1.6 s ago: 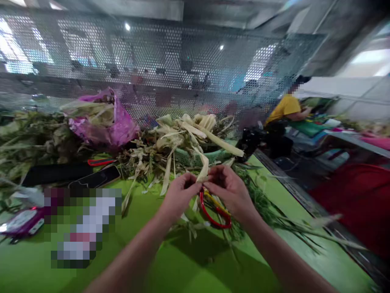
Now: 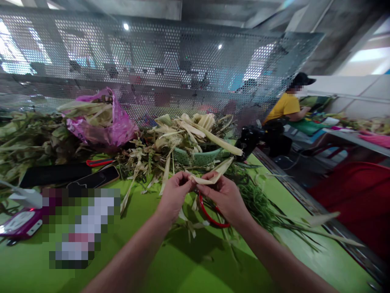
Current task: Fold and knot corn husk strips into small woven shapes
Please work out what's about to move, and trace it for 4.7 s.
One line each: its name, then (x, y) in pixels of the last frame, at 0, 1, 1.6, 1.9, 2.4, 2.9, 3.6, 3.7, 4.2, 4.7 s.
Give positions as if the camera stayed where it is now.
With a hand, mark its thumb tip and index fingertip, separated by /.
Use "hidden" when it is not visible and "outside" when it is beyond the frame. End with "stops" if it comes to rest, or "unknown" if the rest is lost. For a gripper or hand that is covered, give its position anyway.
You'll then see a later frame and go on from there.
pale corn husk strip: (210, 178) (210, 178) (191, 167) (188, 162) (182, 161) (186, 164) (188, 169) (188, 169) (184, 172) (184, 174)
red and yellow handled scissors: (211, 208) (211, 208) (211, 208) (206, 204) (237, 208) (220, 206) (211, 200) (211, 200) (216, 201) (209, 207)
left hand: (199, 178)/(194, 181) (200, 178)/(196, 182) (185, 171)/(182, 174) (181, 168)/(177, 171) (177, 166)/(174, 170) (183, 170)/(179, 172) (188, 173)/(185, 175) stops
right hand: (198, 184)/(202, 183) (202, 182)/(206, 179) (215, 189)/(215, 187) (220, 213)/(209, 197) (232, 212)/(224, 194) (219, 207)/(207, 184) (207, 200)/(198, 190) (208, 200)/(198, 191) (205, 199)/(201, 193) (209, 187)/(205, 183)

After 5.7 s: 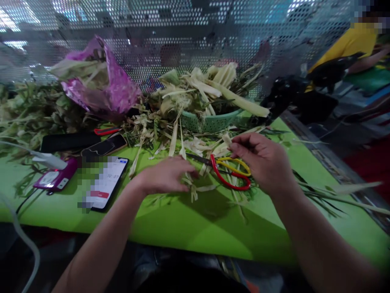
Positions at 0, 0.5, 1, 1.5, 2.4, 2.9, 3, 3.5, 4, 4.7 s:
pale corn husk strip: (228, 142) (215, 152) (218, 147) (215, 160) (212, 154) (211, 154) (212, 154) (212, 157) (210, 154) (209, 154)
knotted corn husk piece with tails: (193, 187) (198, 171) (209, 162) (206, 164) (207, 160) (206, 160) (207, 160) (208, 163) (205, 161) (204, 161)
left hand: (189, 188)/(200, 179) (196, 174)/(203, 164) (219, 167)/(216, 158) (215, 166)/(214, 163) (212, 157)/(211, 161) (217, 163)/(206, 158) (218, 163)/(208, 158) (218, 169)/(212, 160) (215, 159)/(209, 162) (213, 159)/(209, 160)
right hand: (229, 144)/(230, 145) (226, 155)/(224, 157) (222, 156)/(223, 160) (219, 160)/(220, 165) (218, 155)/(219, 158) (219, 152)/(218, 156) (220, 152)/(219, 154) (219, 153)/(218, 156) (214, 155)/(212, 153) (216, 161)/(214, 148)

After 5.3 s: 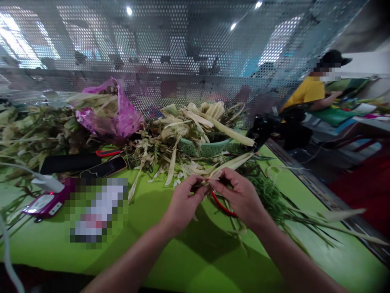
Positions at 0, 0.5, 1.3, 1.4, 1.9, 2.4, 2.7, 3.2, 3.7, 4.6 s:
pale corn husk strip: (205, 181) (184, 163) (186, 163) (185, 162) (186, 162) (195, 170) (188, 164) (188, 165) (200, 177) (193, 167)
knotted corn husk piece with tails: (201, 185) (185, 177) (181, 179) (181, 178) (181, 178) (191, 180) (183, 178) (183, 180) (193, 188) (189, 178)
thin green tie strand: hidden hidden (265, 200) (265, 200) (267, 192) (225, 160) (252, 165) (244, 221) (248, 204) (222, 165)
left hand: (209, 185)/(210, 185) (183, 170)/(183, 171) (186, 171)/(182, 168) (185, 170)/(181, 167) (186, 172)/(182, 170) (192, 177)/(190, 178) (186, 173)/(183, 171) (186, 173)/(183, 171) (197, 184)/(195, 183) (191, 176)/(187, 175)
right hand: (211, 180)/(214, 184) (224, 185)/(221, 182) (268, 198)/(267, 199) (270, 204)/(269, 204) (273, 195)/(273, 194) (228, 161)/(230, 160) (257, 169)/(259, 166) (245, 222)/(247, 224) (249, 208)/(252, 203) (230, 166)/(228, 159)

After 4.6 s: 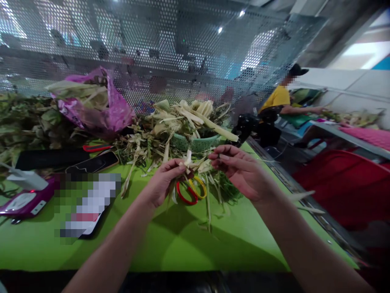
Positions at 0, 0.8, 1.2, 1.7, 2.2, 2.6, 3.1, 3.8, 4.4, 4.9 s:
pale corn husk strip: (188, 160) (185, 159) (176, 154) (181, 157) (171, 152) (171, 151) (179, 156) (193, 178) (181, 161) (194, 179)
knotted corn husk piece with tails: (185, 169) (183, 168) (176, 163) (180, 165) (173, 162) (172, 160) (177, 164) (186, 177) (176, 167) (177, 166)
thin green tie strand: (214, 156) (215, 146) (219, 146) (185, 162) (193, 151) (189, 147) (182, 166) (187, 171) (180, 169) (180, 167)
left hand: (187, 167)/(183, 166) (186, 166)/(183, 168) (178, 160)/(175, 161) (182, 163)/(180, 162) (172, 156)/(169, 157) (175, 156)/(170, 159) (180, 161)/(175, 164) (190, 180)/(190, 180) (181, 164)/(178, 167) (186, 181)/(187, 183)
right hand: (221, 157)/(220, 151) (220, 146)/(220, 141) (226, 148)/(222, 145) (190, 167)/(181, 159) (203, 149)/(203, 151) (205, 148)/(199, 139) (186, 170)/(183, 167) (193, 166)/(191, 169) (188, 170)/(184, 173) (189, 172)/(189, 174)

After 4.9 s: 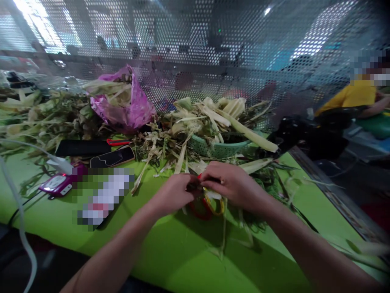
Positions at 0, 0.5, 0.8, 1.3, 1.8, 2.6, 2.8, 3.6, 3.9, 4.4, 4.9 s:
pale corn husk strip: (208, 191) (196, 165) (198, 169) (201, 175) (204, 182) (199, 169) (204, 184) (204, 182) (204, 181) (198, 167) (201, 166)
knotted corn husk piece with tails: (190, 173) (191, 172) (190, 173) (194, 178) (198, 183) (199, 184) (200, 185) (199, 183) (198, 182) (190, 173) (195, 175)
left hand: (199, 192)/(199, 194) (194, 173)/(190, 172) (194, 176)/(191, 175) (192, 186)/(195, 187) (204, 190)/(203, 185) (191, 186)/(194, 185) (200, 190)/(200, 188) (192, 187)/(194, 188) (204, 189)/(200, 184) (191, 174)/(189, 175) (200, 185)/(202, 182)
right hand: (203, 182)/(203, 185) (202, 177)/(197, 177) (201, 181)/(200, 185) (203, 181)/(203, 183) (203, 175)/(207, 179) (204, 180)/(199, 184) (205, 175)/(205, 179) (206, 183)/(204, 190) (206, 176)/(207, 179) (199, 182)/(194, 186) (201, 168)/(200, 177)

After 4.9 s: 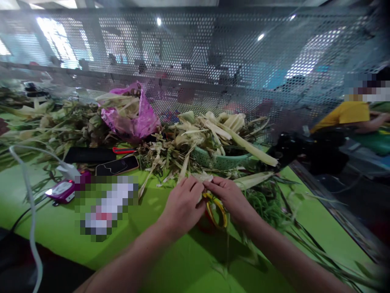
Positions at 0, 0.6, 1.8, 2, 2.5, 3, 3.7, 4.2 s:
pale corn husk strip: (204, 177) (208, 182) (204, 179) (205, 179) (206, 200) (205, 202) (199, 189) hidden
knotted corn husk piece with tails: (199, 186) (206, 189) hidden hidden (201, 211) (204, 212) (194, 208) (195, 223)
left hand: (204, 197)/(206, 193) (201, 184)/(199, 184) (197, 192)/(200, 191) (206, 193)/(205, 192) (203, 200)/(204, 198) (200, 196)/(203, 193) (197, 194)/(200, 194) (197, 198)/(201, 198)
right hand: (205, 180)/(203, 188) (210, 177)/(206, 179) (203, 186)/(205, 189) (207, 188)/(210, 190) (205, 194)/(205, 195) (203, 191)/(207, 195) (204, 199)/(201, 198) (204, 196)/(204, 199)

